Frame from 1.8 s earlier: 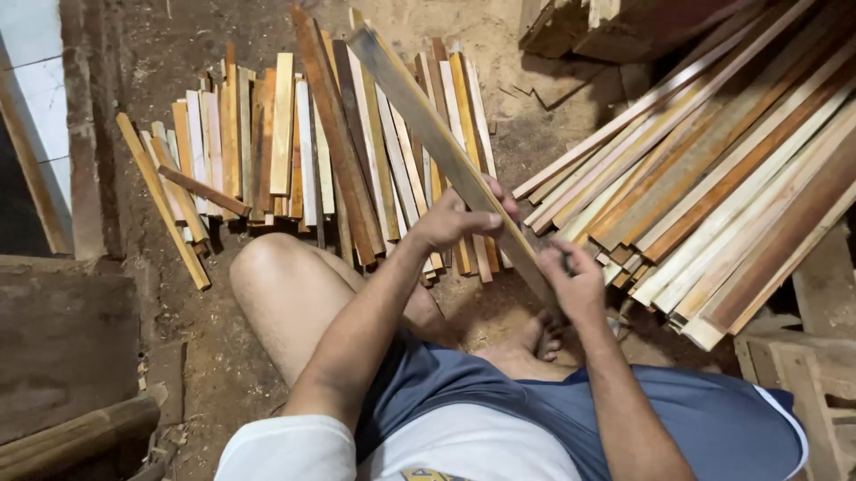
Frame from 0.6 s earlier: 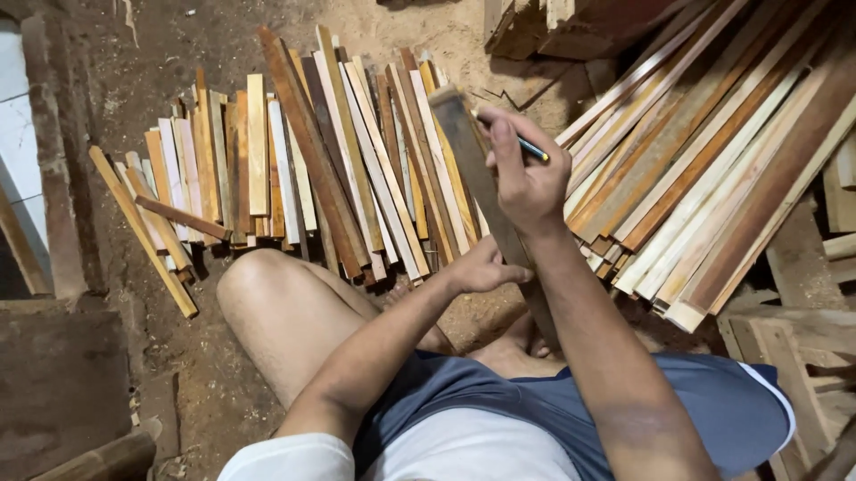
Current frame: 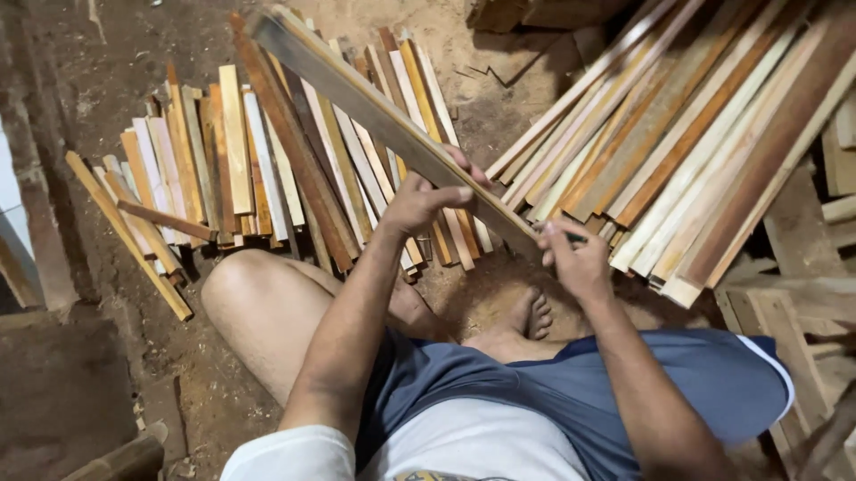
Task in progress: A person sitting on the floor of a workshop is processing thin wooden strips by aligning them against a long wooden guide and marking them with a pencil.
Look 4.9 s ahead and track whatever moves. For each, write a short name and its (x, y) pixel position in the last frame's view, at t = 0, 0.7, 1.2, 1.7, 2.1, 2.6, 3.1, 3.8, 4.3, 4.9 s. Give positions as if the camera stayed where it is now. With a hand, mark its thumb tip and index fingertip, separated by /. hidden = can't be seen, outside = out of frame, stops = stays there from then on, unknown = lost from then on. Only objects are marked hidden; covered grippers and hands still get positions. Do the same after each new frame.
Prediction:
long grey-brown wooden guide: (401, 140) (452, 171) (538, 205) (507, 176) (468, 143) (445, 161) (452, 146) (419, 125) (397, 136) (392, 133)
dark green pencil: (568, 237) (540, 294) (661, 208) (596, 233) (515, 264) (499, 235) (504, 246) (521, 254) (518, 260) (517, 261)
pale yellow wooden strip: (408, 127) (537, 129) (751, 104) (706, 148) stops
orange wooden strip: hidden hidden hidden hidden (433, 153) (428, 167) (425, 161) (388, 127) (412, 140) (402, 131)
left hand: (477, 195)/(470, 165) (479, 219)/(492, 177) (526, 287)/(539, 262) (520, 259)/(523, 229) (493, 193)/(491, 197) (447, 243)/(429, 239) (463, 233)/(454, 226) (497, 226)/(477, 214) (495, 236)/(486, 202) (488, 231)/(482, 198)
right hand: (550, 228)/(544, 222) (527, 287)/(526, 278) (648, 209)/(693, 189) (581, 225)/(602, 207) (492, 271)/(505, 255) (476, 263)/(489, 247) (480, 259)/(494, 242) (493, 256)/(506, 229) (496, 264)/(506, 239) (493, 262)/(505, 238)

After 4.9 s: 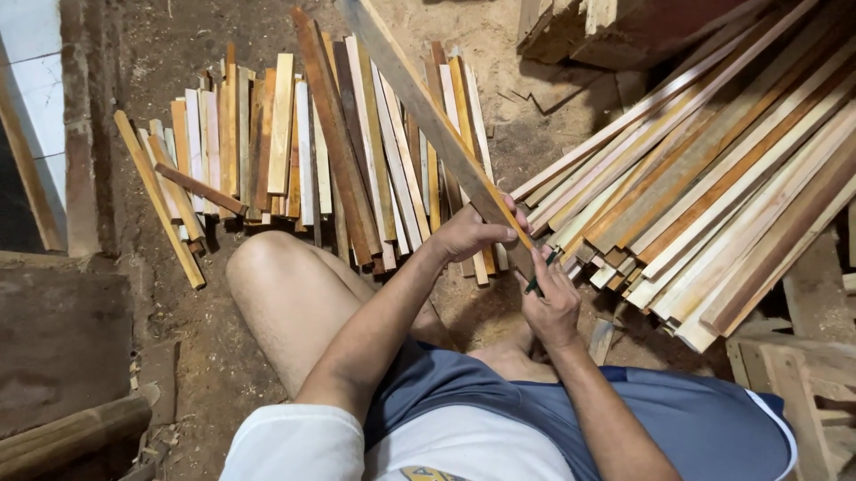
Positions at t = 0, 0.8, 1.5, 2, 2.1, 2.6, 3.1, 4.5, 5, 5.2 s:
long grey-brown wooden guide: (439, 131) (448, 135) (418, 129) (478, 139) (470, 132) (466, 128) (519, 197) (470, 148) (494, 173) (501, 189)
dark green pencil: (540, 274) (561, 262) (585, 278) (559, 204) (562, 232) (560, 266) (596, 199) (590, 267) (571, 288) (582, 302)
orange wooden strip: (451, 130) (463, 125) (435, 118) (499, 125) (488, 129) (484, 120) (536, 194) (485, 131) (536, 167) (602, 192)
left hand: (519, 239)/(517, 206) (520, 241)/(523, 206) (494, 201)/(488, 164) (531, 267)/(542, 235) (527, 253)/(536, 221) (531, 235)/(536, 198) (544, 273)/(555, 248) (528, 218)/(534, 183) (519, 214)/(521, 163) (524, 238)/(537, 201)
right hand: (516, 271)/(533, 249) (541, 246)/(531, 248) (567, 268)/(560, 267) (530, 176)/(515, 176) (537, 213)/(524, 220) (534, 263)/(548, 244) (580, 170)/(570, 153) (568, 255)/(565, 251) (556, 268)/(553, 266) (565, 286)/(570, 276)

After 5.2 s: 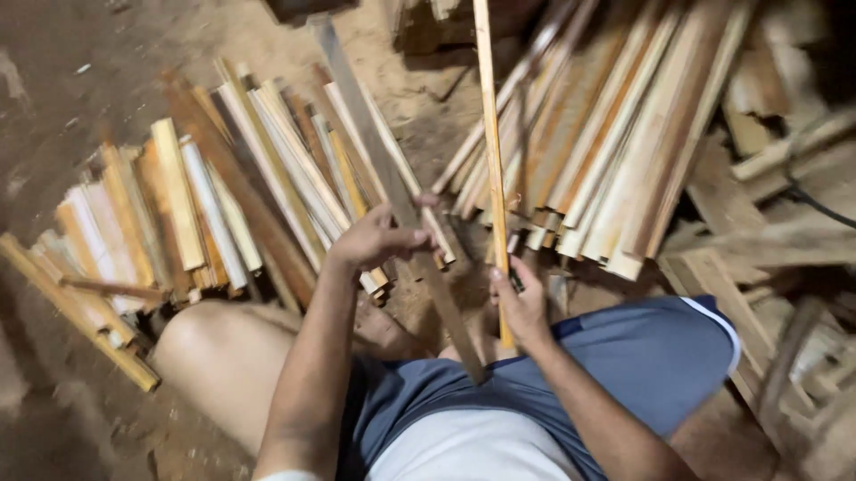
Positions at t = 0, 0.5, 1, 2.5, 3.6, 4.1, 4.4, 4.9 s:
long grey-brown wooden guide: (399, 200) (494, 223) (486, 223) (399, 169) (331, 161) (331, 164) (327, 163) (323, 163)
dark green pencil: (515, 278) (606, 179) (612, 177) (464, 265) (463, 268) stops
orange wooden strip: (494, 174) (648, 78) (621, 129) stops
pinkish-tan wooden strip: (371, 179) (371, 179) (371, 179) (362, 173) (346, 162) (345, 162) (342, 161) (335, 155)
left hand: (433, 240)/(438, 200) (500, 304)/(508, 280) (498, 302)/(501, 278) (424, 255)/(414, 246) (443, 244)/(430, 215) (439, 244)/(425, 213) (438, 244)/(424, 214) (436, 240)/(424, 207)
right hand: (494, 270)/(499, 257) (593, 180)/(625, 162) (599, 179)/(628, 146) (444, 267)/(453, 256) (447, 267)/(454, 245) stops

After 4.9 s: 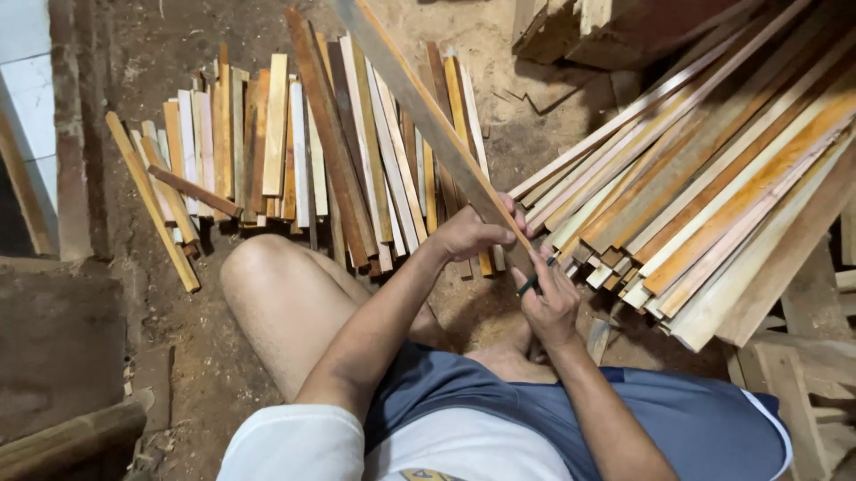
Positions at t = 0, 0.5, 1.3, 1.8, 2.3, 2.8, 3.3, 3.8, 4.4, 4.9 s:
long grey-brown wooden guide: (435, 134) (454, 119) (412, 119) (452, 126) (443, 125) (492, 186) (526, 210) (525, 213) (463, 152) (446, 148)
dark green pencil: (534, 279) (554, 199) (598, 270) (557, 210) (558, 249) (598, 241) (577, 166) (590, 168) (582, 235) (615, 250)
pinkish-tan wooden strip: (448, 130) (471, 108) (437, 109) (475, 113) (467, 115) (510, 178) (545, 191) (552, 201) (487, 133) (470, 129)
left hand: (519, 240)/(517, 205) (522, 257)/(527, 229) (500, 202)/(492, 163) (525, 249)/(528, 220) (536, 236)/(535, 199) (531, 242)/(535, 204) (544, 283)/(557, 259) (549, 277)/(563, 258) (529, 224)/(527, 187) (491, 186)/(489, 147)
right hand: (516, 269)/(531, 251) (530, 176)/(515, 174) (578, 258)/(573, 256) (538, 185)/(521, 186) (534, 243)/(548, 225) (590, 230)/(588, 214) (558, 142)/(545, 128) (569, 138)/(552, 127) (563, 218)/(550, 214) (598, 230)/(588, 218)

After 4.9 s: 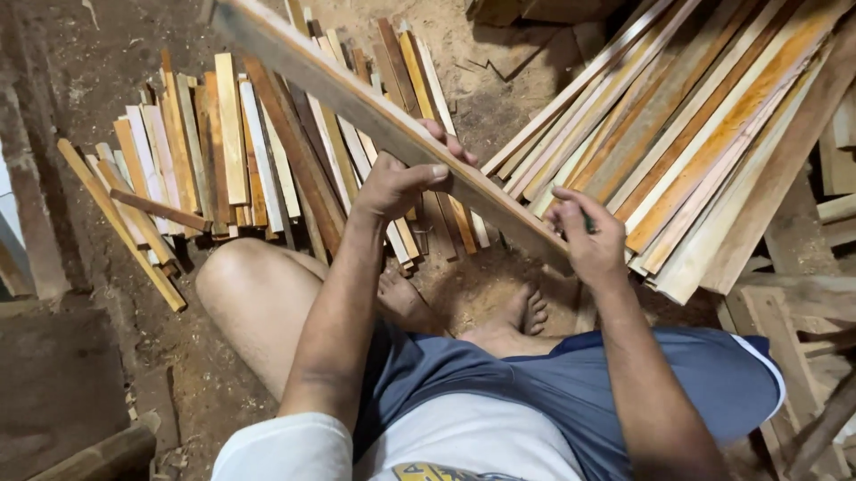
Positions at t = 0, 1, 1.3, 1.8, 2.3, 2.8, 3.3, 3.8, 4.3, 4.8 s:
long grey-brown wooden guide: (395, 140) (553, 208) (526, 193) (495, 170) (437, 150) (402, 136) (439, 126) (357, 141) (363, 144) (385, 127)
dark green pencil: (583, 218) (717, 198) (718, 184) (675, 200) (489, 235) (463, 230) (508, 248) (495, 262) (496, 262) (487, 200)
pinkish-tan wooden strip: (401, 120) (820, 98) (801, 93) (756, 124) (701, 164) stops
olive-yellow wooden strip: (341, 160) (341, 160) (341, 160) (341, 160) (324, 132) (357, 133) (371, 138) (346, 138) (355, 141) (388, 121)
left hand: (446, 172)/(439, 132) (540, 283)/(562, 258) (527, 267)/(539, 240) (521, 233)/(520, 210) (378, 198)/(354, 196) (410, 206)/(404, 198) (434, 204)/(435, 186) (477, 239)/(473, 211) (470, 230)/(464, 204) (482, 248)/(487, 222)
right hand: (564, 200)/(553, 190) (705, 190)/(747, 181) (687, 192)/(737, 169) (646, 187)/(677, 174) (465, 260)/(480, 235) (437, 239)/(451, 212) (481, 257)/(497, 223) (478, 260)/(481, 235) (477, 261)/(483, 237) (465, 181)/(453, 182)

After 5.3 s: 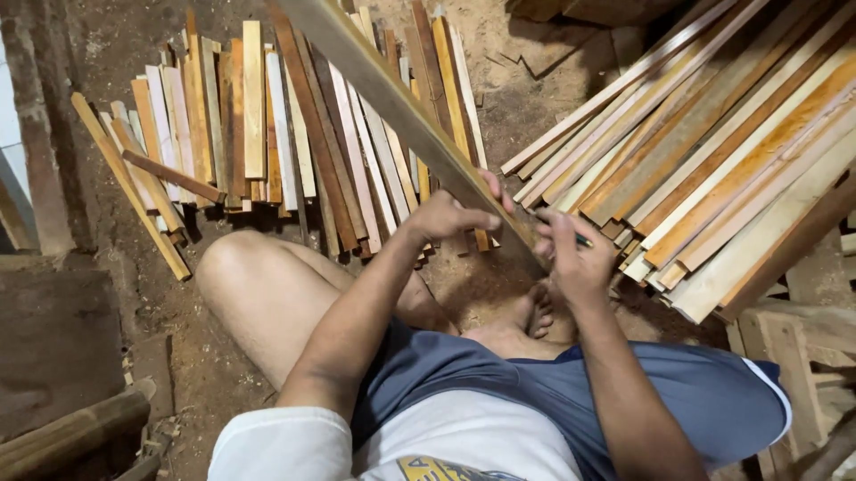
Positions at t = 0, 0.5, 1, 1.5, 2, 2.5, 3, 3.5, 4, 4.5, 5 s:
long grey-brown wooden guide: (408, 127) (384, 122) (404, 106) (464, 177) (492, 187) (503, 196) (438, 145) (412, 123) (452, 165) (630, 204) (616, 193)
dark green pencil: (572, 235) (565, 252) (532, 236) (567, 201) (519, 134) (538, 138) (543, 215) (561, 223) (551, 270) (730, 253) hidden
olive-yellow wooden strip: (419, 114) (393, 107) (414, 99) (470, 171) (492, 165) (509, 171) (442, 128) (425, 110) (488, 122) outside outside
left hand: (504, 227)/(502, 198) (482, 213)/(477, 181) (509, 229)/(513, 192) (509, 230)/(510, 197) (517, 255)/(524, 244) (523, 260)/(532, 243) (498, 206)/(500, 172) (476, 183)/(474, 147) (470, 176)/(475, 127) (591, 284)/(602, 262) (587, 281)/(591, 256)
right hand: (557, 211)/(541, 214) (548, 237)/(536, 240) (508, 239)/(518, 213) (550, 185)/(543, 175) (498, 117)/(486, 103) (517, 118)/(501, 106) (524, 203)/(511, 202) (543, 214)/(533, 212) (518, 269)/(533, 250) (715, 231)/(753, 228) (753, 205)/(803, 196)

